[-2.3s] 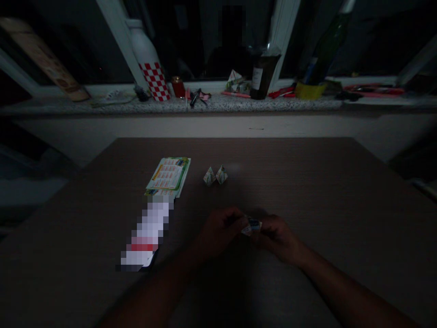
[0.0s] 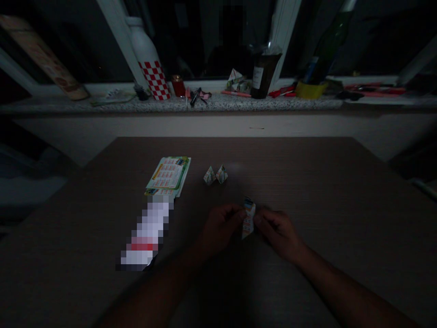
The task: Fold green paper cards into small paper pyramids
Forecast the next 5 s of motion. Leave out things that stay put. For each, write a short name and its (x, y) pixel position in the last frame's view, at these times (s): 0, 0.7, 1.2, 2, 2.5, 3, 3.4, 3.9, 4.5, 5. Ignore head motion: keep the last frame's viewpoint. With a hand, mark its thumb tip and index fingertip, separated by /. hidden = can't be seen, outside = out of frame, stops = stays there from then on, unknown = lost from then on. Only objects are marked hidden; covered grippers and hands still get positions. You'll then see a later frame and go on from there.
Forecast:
folded paper pyramid piece: (249, 219) (252, 224) (254, 229) (243, 217) (245, 219) (248, 221) (248, 218) (248, 216) (253, 216) (252, 220)
left hand: (247, 212)/(246, 219) (252, 218)/(249, 224) (255, 221)/(250, 233) (236, 207)/(242, 214) (245, 222)/(249, 223) (247, 221)/(251, 223) (244, 219)/(248, 219) (241, 215)/(244, 217) (242, 217)/(246, 218) (242, 223)/(244, 224)
right hand: (254, 218)/(260, 233) (255, 221)/(261, 240) (256, 217)/(262, 241) (253, 222)/(252, 222) (255, 225)/(253, 224) (252, 224)/(250, 226) (254, 220)/(250, 222) (258, 219)/(249, 219) (256, 221)/(250, 214) (254, 225)/(247, 224)

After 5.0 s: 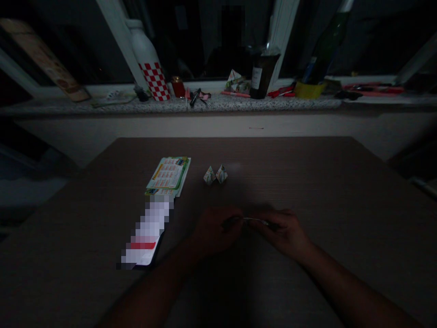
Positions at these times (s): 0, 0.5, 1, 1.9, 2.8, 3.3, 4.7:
folded paper pyramid piece: (251, 220) (246, 223) (247, 227) (251, 218) (248, 214) stops
left hand: (242, 222)/(244, 223) (244, 226)/(245, 222) (246, 230)/(245, 230) (242, 221)/(243, 223) (239, 215)/(243, 213) (248, 227)/(249, 214) (243, 219)/(243, 222)
right hand: (253, 224)/(247, 223) (252, 228)/(247, 224) (253, 235)/(250, 234) (262, 222)/(260, 222) (259, 218)/(256, 216) (258, 215)/(256, 211) (252, 220)/(252, 211)

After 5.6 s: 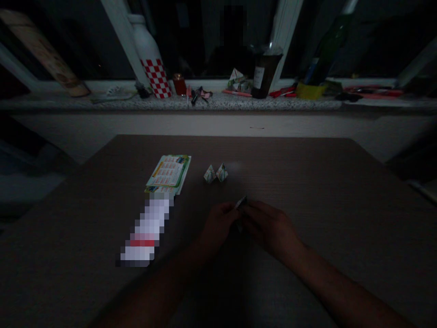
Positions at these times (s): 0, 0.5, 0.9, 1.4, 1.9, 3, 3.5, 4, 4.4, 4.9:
folded paper pyramid piece: (241, 209) (228, 201) (228, 168) (222, 170) stops
green printed paper card: hidden hidden hidden hidden hidden (171, 177) (168, 170) (246, 207) (250, 213) (248, 212)
left hand: (243, 213)/(243, 215) (227, 197)/(229, 202) (225, 193)/(226, 195) (227, 196)/(227, 197) (228, 197)/(228, 197) (170, 187)/(169, 190) (178, 168)/(173, 170) (246, 199)/(243, 201) (240, 203)/(238, 204) (238, 201)/(237, 202)
right hand: (244, 220)/(237, 211) (231, 203)/(231, 207) (229, 174)/(228, 173) (223, 174)/(225, 176) (222, 175)/(223, 177) (233, 187)/(233, 190) (233, 197)/(232, 196) (243, 215)/(241, 198) (245, 213)/(244, 201) (250, 204)/(251, 191)

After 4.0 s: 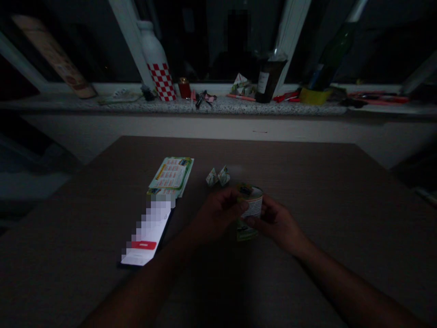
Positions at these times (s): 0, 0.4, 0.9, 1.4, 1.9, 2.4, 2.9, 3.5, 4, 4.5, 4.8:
left hand: (250, 205)/(247, 206) (243, 207)/(241, 208) (241, 206)/(240, 206) (242, 207)/(239, 207) (242, 207)/(239, 207) (242, 208)/(240, 207) (242, 208)/(239, 207) (241, 209)/(239, 207) (241, 208)/(239, 208) (241, 208)/(239, 207) (242, 207)/(233, 206)
right hand: (246, 220)/(245, 202) (248, 218)/(247, 205) (253, 209)/(254, 196) stops

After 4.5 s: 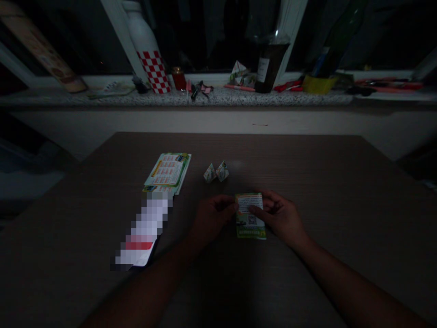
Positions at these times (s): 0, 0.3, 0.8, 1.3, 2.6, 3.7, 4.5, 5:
green printed paper card: (251, 216) (250, 215) (248, 215) (248, 215) (249, 214) (238, 213) stops
left hand: (240, 205)/(238, 204) (240, 205)/(231, 203) (238, 203)/(225, 205) (239, 204)/(226, 206) (238, 203)/(226, 206) (226, 203)/(222, 205) stops
right hand: (251, 209)/(253, 192) (252, 207)/(253, 192) (250, 212)/(253, 189) (251, 213)/(253, 188) (251, 212)/(252, 188) (259, 205)/(260, 186) (250, 213)/(250, 208) (253, 217)/(251, 211)

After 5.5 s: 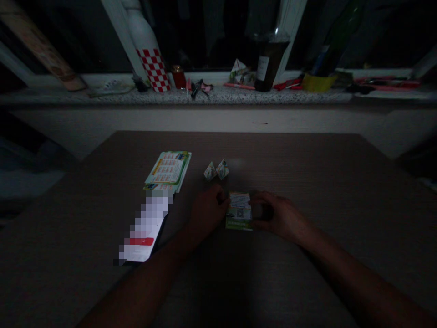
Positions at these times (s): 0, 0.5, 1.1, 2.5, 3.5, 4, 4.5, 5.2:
green printed paper card: (239, 210) (240, 211) (243, 201) (247, 209) (247, 206) (251, 208) (249, 199) (249, 204)
left hand: (228, 200)/(223, 202) (228, 201)/(223, 201) (230, 193)/(220, 196) (245, 213)/(245, 213) (240, 209)/(241, 209) (246, 217)/(246, 219) (237, 208)/(237, 210) (244, 211)/(245, 203)
right hand: (255, 223)/(250, 203) (256, 225)/(251, 192) (254, 207)/(253, 208) (252, 219)/(250, 218) (258, 214)/(255, 212) (260, 210)/(258, 210) (262, 206)/(262, 209) (256, 212)/(250, 206)

